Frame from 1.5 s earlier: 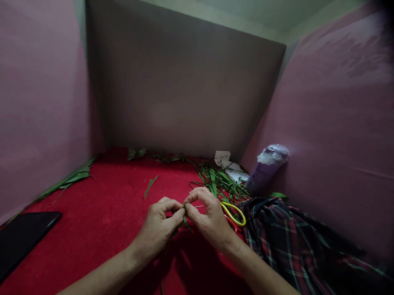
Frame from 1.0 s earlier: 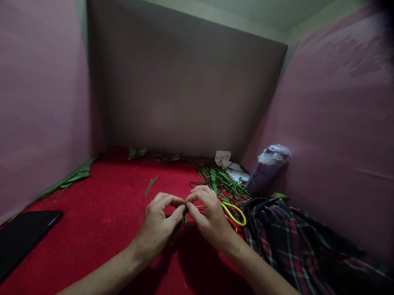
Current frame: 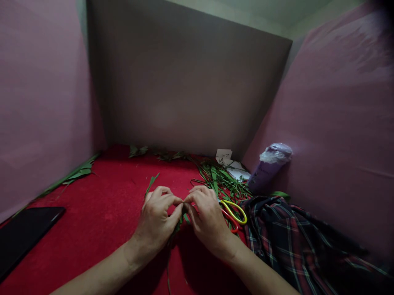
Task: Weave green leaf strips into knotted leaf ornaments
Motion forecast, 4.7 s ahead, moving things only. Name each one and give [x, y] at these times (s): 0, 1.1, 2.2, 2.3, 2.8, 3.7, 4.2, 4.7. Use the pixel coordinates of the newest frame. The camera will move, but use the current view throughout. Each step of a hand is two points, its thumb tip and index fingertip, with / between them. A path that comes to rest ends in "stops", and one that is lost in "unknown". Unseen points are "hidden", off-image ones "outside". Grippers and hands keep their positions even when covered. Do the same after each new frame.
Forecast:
partly woven green leaf ornament with long strips: [183, 216] [185, 215] [184, 212] [185, 215] [183, 214] [181, 209] [179, 211] [175, 207]
left hand: [179, 204]/[183, 206] [181, 205]/[185, 206] [180, 206]/[182, 208] [181, 205]/[184, 206] [187, 202]/[183, 207] [185, 197]/[182, 201] [185, 198]/[181, 203] [180, 192]/[176, 198]
right hand: [187, 203]/[185, 207] [188, 202]/[185, 208] [186, 203]/[184, 208] [188, 202]/[186, 206] [197, 195]/[192, 195] [188, 201]/[188, 201] [189, 199]/[187, 201] [200, 196]/[197, 197]

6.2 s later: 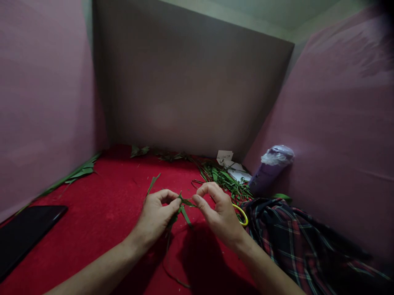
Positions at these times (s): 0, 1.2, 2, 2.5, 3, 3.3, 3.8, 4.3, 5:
partly woven green leaf ornament with long strips: [180, 209] [180, 211] [182, 214] [182, 214] [183, 214] [183, 214] [183, 215] [184, 217] [184, 223]
left hand: [184, 199]/[182, 204] [185, 199]/[181, 204] [189, 201]/[184, 207] [190, 202]/[184, 208] [190, 202]/[184, 208] [190, 202]/[184, 209] [190, 203]/[184, 210] [191, 204]/[186, 210] [192, 209]/[188, 215]
right hand: [196, 196]/[198, 202] [196, 199]/[191, 196] [188, 203]/[190, 204] [189, 203]/[189, 204] [191, 203]/[190, 205] [189, 204]/[190, 206] stops

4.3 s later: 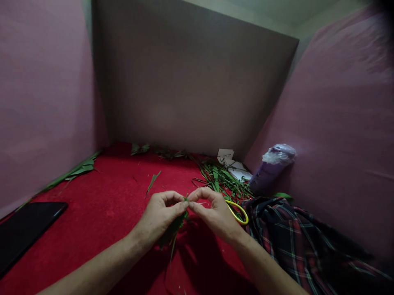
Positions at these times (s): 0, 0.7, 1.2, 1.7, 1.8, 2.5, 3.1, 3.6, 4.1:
right hand: [190, 202]/[190, 205] [189, 202]/[188, 204] [191, 198]/[191, 205] [194, 203]/[195, 210] [194, 203]/[196, 210] [193, 203]/[192, 204] [193, 202]/[196, 208] stops

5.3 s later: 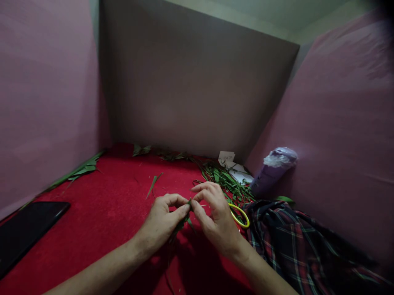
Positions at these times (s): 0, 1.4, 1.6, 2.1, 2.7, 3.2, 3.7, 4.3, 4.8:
right hand: [195, 202]/[193, 207] [198, 193]/[196, 195] [199, 191]/[197, 192] [193, 199]/[194, 204] [196, 204]/[197, 210] stops

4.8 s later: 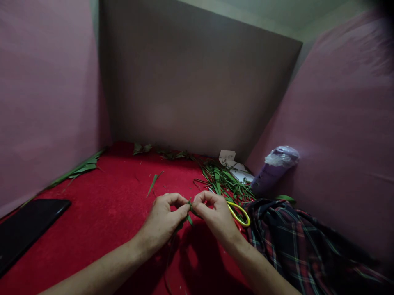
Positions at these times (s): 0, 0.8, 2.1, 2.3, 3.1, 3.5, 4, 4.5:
right hand: [197, 204]/[196, 211] [196, 204]/[195, 211] [195, 203]/[195, 209] [195, 203]/[195, 208] [195, 204]/[195, 209] [194, 203]/[194, 209] [195, 200]/[195, 207] [192, 198]/[195, 204]

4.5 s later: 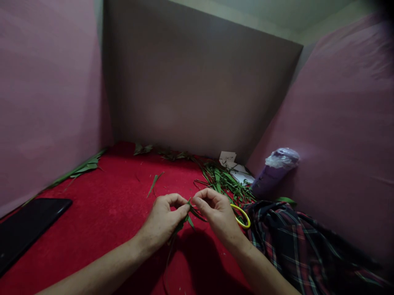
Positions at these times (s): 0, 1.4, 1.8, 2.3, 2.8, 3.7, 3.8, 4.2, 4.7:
partly woven green leaf ornament with long strips: [187, 216] [186, 216] [187, 217] [187, 216] [186, 217] [177, 209] stops
small knotted green leaf ornament: [182, 155] [182, 155] [182, 155] [182, 155] [182, 155] [182, 155] [182, 155] [182, 155] [154, 146]
left hand: [193, 204]/[190, 212] [191, 206]/[188, 211] [193, 204]/[189, 211] [194, 204]/[189, 211] [194, 205]/[189, 211] [181, 195]/[178, 202] stops
right hand: [193, 198]/[196, 205] [190, 206]/[189, 207] [192, 202]/[192, 202] [194, 201]/[195, 196] [192, 205]/[193, 201] [171, 161]/[171, 157] [167, 160]/[167, 156] stops

